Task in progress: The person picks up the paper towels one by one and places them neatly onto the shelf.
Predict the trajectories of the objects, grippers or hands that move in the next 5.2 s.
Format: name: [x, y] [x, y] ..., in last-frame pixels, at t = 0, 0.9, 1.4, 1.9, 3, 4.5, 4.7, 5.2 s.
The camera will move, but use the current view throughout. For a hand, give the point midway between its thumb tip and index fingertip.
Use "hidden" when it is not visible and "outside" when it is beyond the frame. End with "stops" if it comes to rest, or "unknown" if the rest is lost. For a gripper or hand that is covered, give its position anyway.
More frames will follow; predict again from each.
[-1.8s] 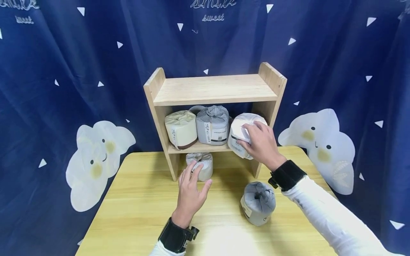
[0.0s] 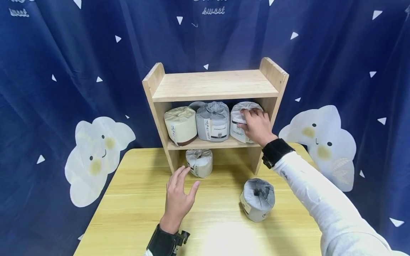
left hand: [194, 177] [192, 177] [192, 179] [191, 179] [192, 182] [215, 180] [217, 181] [222, 183]
right hand: [241, 119] [240, 119] [239, 119] [242, 119] [244, 139] [252, 196] [251, 199] [252, 201]

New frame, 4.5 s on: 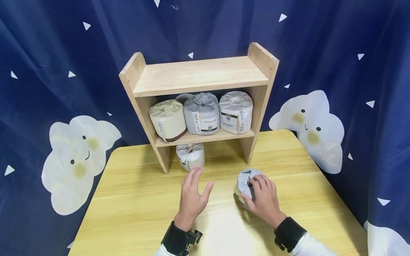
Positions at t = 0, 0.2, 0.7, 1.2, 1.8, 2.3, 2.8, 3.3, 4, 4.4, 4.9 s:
gray wrapped paper roll with cartoon print: [250, 188] [251, 189] [251, 188] [252, 184] [251, 169] [249, 157] [247, 147] [244, 138] [242, 123] [242, 114] [242, 101]
left hand: [207, 177] [210, 178] [215, 179] [210, 177] [196, 172] [185, 171] [178, 172] [176, 173] [172, 175] stops
right hand: [246, 189] [245, 192] [246, 193] [247, 188] [247, 173] [247, 162] [245, 151] [242, 142] [240, 125] [240, 117] [243, 104]

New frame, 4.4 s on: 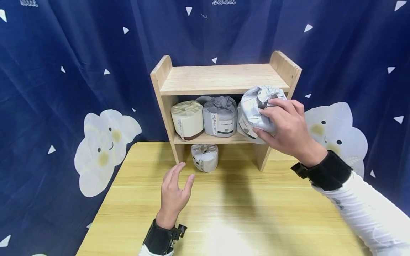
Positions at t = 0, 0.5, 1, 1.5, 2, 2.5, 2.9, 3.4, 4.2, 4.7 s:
gray wrapped paper roll with cartoon print: [262, 115] [264, 103] [264, 96] [268, 91] [270, 80] [271, 66] [272, 60] stops
left hand: [188, 170] [188, 170] [186, 172] [186, 174] [185, 175] [182, 176] [181, 177] [178, 181] stops
right hand: [259, 119] [263, 107] [264, 100] [271, 93] [273, 81] [272, 65] [271, 57] [271, 53] [269, 49] [268, 48]

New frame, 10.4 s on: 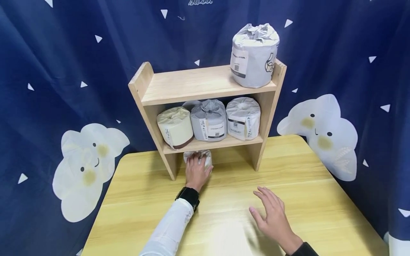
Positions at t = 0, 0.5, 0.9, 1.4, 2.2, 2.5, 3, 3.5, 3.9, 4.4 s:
off-white wrapped paper roll: [198, 164] [198, 163] [198, 163] [198, 165] [200, 175] [199, 177] [200, 177] [200, 175] stops
left hand: [209, 162] [208, 161] [208, 161] [208, 164] [209, 175] stops
right hand: [253, 201] [255, 203] [255, 203] [256, 203] [252, 205] [250, 205] [247, 206] stops

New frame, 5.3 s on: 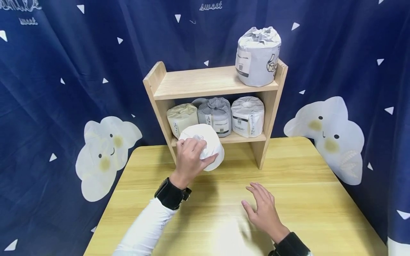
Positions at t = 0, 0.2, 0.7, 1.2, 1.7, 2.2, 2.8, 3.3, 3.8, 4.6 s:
off-white wrapped paper roll: [202, 147] [201, 143] [200, 130] [201, 116] [205, 103] [206, 86] [209, 73] [211, 68] [213, 66] [216, 66]
left hand: [211, 152] [211, 147] [210, 134] [213, 119] [216, 103] [218, 84] [224, 65] [226, 57] [229, 52] [227, 48]
right hand: [245, 196] [245, 196] [248, 195] [250, 196] [254, 196] [255, 196] [260, 198] [261, 198] [264, 200] [269, 203]

